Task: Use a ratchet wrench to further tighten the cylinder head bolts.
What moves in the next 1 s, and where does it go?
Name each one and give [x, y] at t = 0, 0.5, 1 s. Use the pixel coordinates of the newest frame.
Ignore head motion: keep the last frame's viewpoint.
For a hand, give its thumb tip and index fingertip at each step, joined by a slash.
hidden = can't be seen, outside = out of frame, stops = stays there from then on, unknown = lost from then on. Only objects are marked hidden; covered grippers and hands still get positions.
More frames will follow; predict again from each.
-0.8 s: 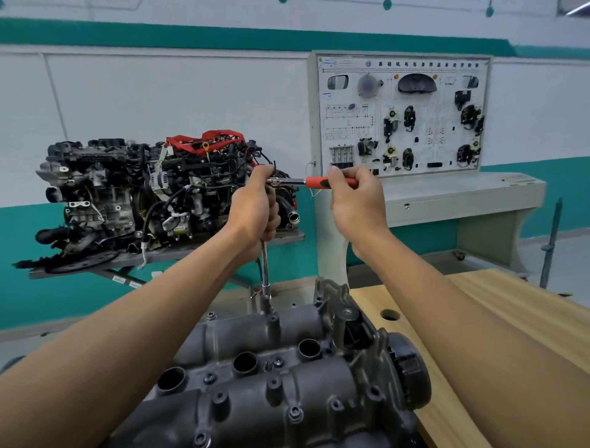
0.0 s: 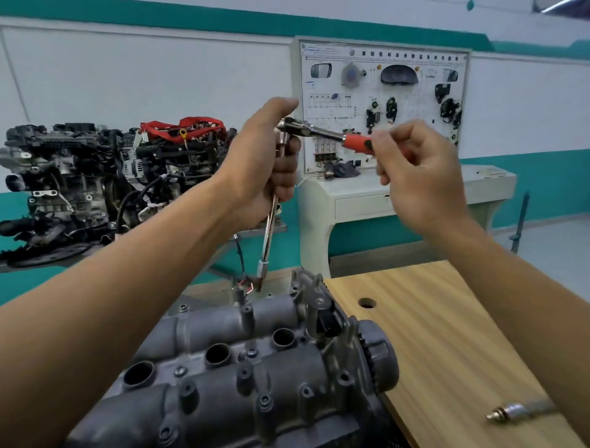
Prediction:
red-handled ratchet wrench with extension: [300, 129] outside outside
left hand: [297, 106]/[288, 149] [580, 353]/[580, 371] outside
right hand: [375, 128]/[375, 145] outside outside

